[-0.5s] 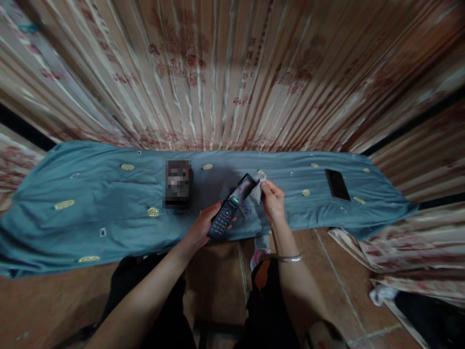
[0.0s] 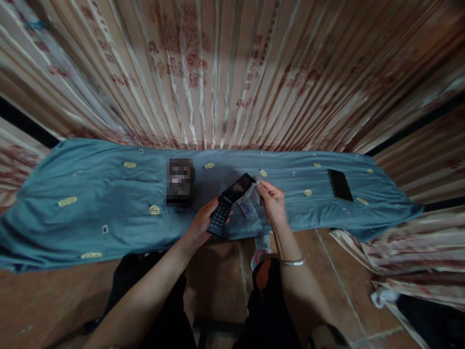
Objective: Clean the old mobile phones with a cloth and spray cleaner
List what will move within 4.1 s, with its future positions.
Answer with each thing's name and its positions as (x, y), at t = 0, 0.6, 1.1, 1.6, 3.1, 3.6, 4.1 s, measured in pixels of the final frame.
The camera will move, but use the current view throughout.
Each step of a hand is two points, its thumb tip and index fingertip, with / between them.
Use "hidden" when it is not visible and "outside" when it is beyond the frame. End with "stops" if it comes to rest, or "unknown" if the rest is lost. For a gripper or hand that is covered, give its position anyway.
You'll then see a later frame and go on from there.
black flip phone: (228, 202) (212, 207) (209, 203) (217, 210) (217, 211) (217, 215) (211, 205)
small white cleaning cloth: (255, 191) (225, 201) (219, 206) (216, 208) (214, 203) (215, 203) (203, 216)
left hand: (219, 201)/(225, 198) (202, 192)/(216, 193) (198, 188)/(214, 192) (208, 191)/(220, 198) (224, 204)/(222, 198) (223, 213)/(222, 203) (193, 189)/(214, 195)
right hand: (255, 184)/(254, 180) (232, 205)/(221, 196) (228, 208)/(217, 199) (223, 211)/(211, 202) (225, 203)/(221, 191) (227, 202)/(219, 191) (214, 224)/(200, 214)

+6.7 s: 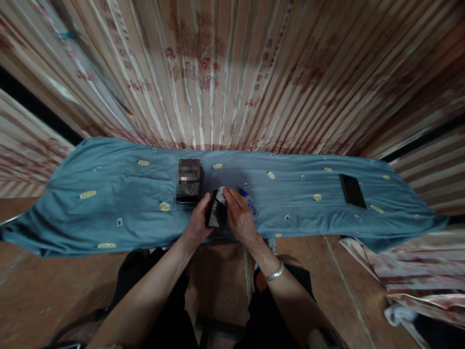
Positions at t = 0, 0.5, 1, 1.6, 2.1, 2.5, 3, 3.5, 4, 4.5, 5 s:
black flip phone: (217, 210) (216, 207) (209, 202) (217, 207) (220, 216) (218, 207) (214, 196) (217, 190) (215, 193) (227, 202) (226, 195)
small white cleaning cloth: (221, 195) (223, 192) (216, 206) (218, 203) (222, 198) (211, 212) (211, 211) (221, 201) (228, 201) (238, 195) (238, 200)
left hand: (211, 193)/(221, 194) (212, 195)/(219, 192) (204, 192)/(218, 186) (210, 193)/(220, 195) (222, 202)/(228, 200) unknown
right hand: (230, 205)/(221, 188) (229, 204)/(224, 188) (225, 218)/(215, 202) (227, 214)/(215, 200) (232, 211)/(219, 196) (220, 219)/(208, 210) (220, 220)/(209, 210) (226, 210)/(218, 198) (228, 210)/(225, 193) (238, 204)/(236, 186) (239, 208)/(235, 192)

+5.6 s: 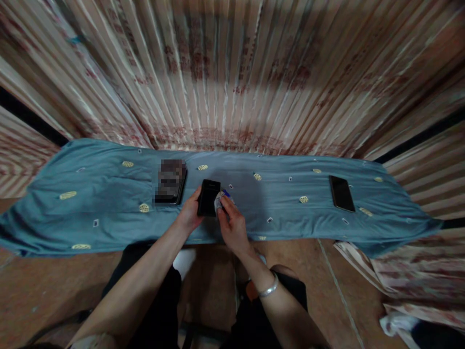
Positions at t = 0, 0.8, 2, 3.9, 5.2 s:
black flip phone: (209, 199) (220, 209) (200, 198) (199, 220) (199, 216)
small white cleaning cloth: (219, 201) (227, 191) (204, 207) (197, 220) (202, 204)
left hand: (204, 188)/(211, 187) (221, 195)/(228, 194) (193, 187)/(200, 189) (195, 198)/(203, 204) (199, 196)/(201, 203)
right hand: (220, 209)/(216, 195) (229, 206)/(221, 190) (205, 217)/(201, 206) (199, 224)/(191, 219) (208, 219)/(196, 201)

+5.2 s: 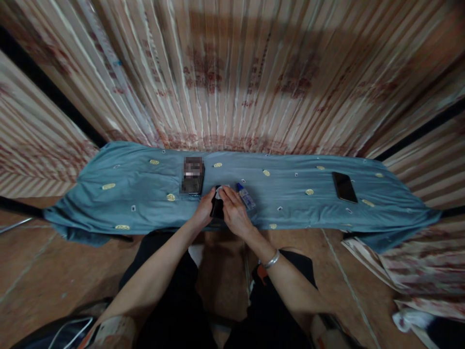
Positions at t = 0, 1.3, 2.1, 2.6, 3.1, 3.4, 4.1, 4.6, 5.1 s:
small white cleaning cloth: (221, 192) (211, 203) (222, 191) (221, 193) (222, 192) (222, 193) (223, 197) (220, 197) (218, 199)
left hand: (219, 185)/(220, 191) (208, 179)/(218, 189) (218, 184)/(221, 188) (215, 184)/(220, 189) (217, 184)/(220, 189) (213, 183)/(217, 188) stops
right hand: (226, 204)/(216, 189) (219, 213)/(205, 201) (229, 203)/(220, 185) (229, 204)/(220, 187) (230, 202)/(220, 185) (227, 203)/(221, 186) (229, 202)/(220, 189) (226, 206)/(218, 192) (224, 208)/(215, 194)

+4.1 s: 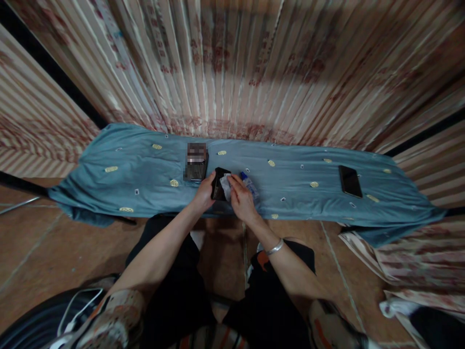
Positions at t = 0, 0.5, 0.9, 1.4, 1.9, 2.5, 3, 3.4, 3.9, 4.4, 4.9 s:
small white cleaning cloth: (226, 185) (224, 184) (221, 187) (222, 180) (219, 185) (217, 191) (219, 187) stops
right hand: (232, 190)/(224, 177) (229, 194)/(221, 179) (227, 195)/(218, 182) (229, 192)/(220, 177) (225, 195)/(214, 182) (217, 196)/(211, 191) (219, 193)/(214, 185) stops

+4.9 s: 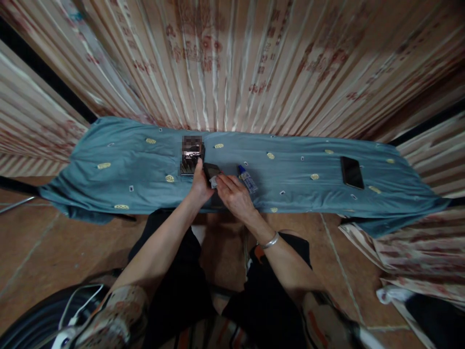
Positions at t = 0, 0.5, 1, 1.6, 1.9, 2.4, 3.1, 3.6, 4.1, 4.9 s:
black flip phone: (211, 174) (212, 173) (220, 180) (227, 184) (230, 186) (231, 172) (244, 163) (241, 151) (243, 153) (239, 154)
small white cleaning cloth: (214, 181) (224, 179) (231, 177) (237, 170) (233, 169) (243, 171) (252, 165) (246, 151) (246, 151) (241, 152)
left hand: (200, 160)/(215, 166) (198, 157)/(214, 160) (214, 168)/(226, 167) (225, 169)/(232, 170) (229, 172)/(231, 175) (223, 162)/(233, 161) (238, 158)/(243, 157) (236, 163)/(237, 159) (233, 167)/(233, 161) (228, 167)/(226, 163)
right hand: (218, 186)/(213, 179) (224, 181)/(218, 180) (230, 176)/(224, 174) (237, 169)/(230, 169) (237, 167)/(232, 167) (245, 166)/(243, 167) (242, 167)/(246, 162) (241, 154)/(247, 153) (239, 155)/(247, 153) (234, 156)/(244, 153)

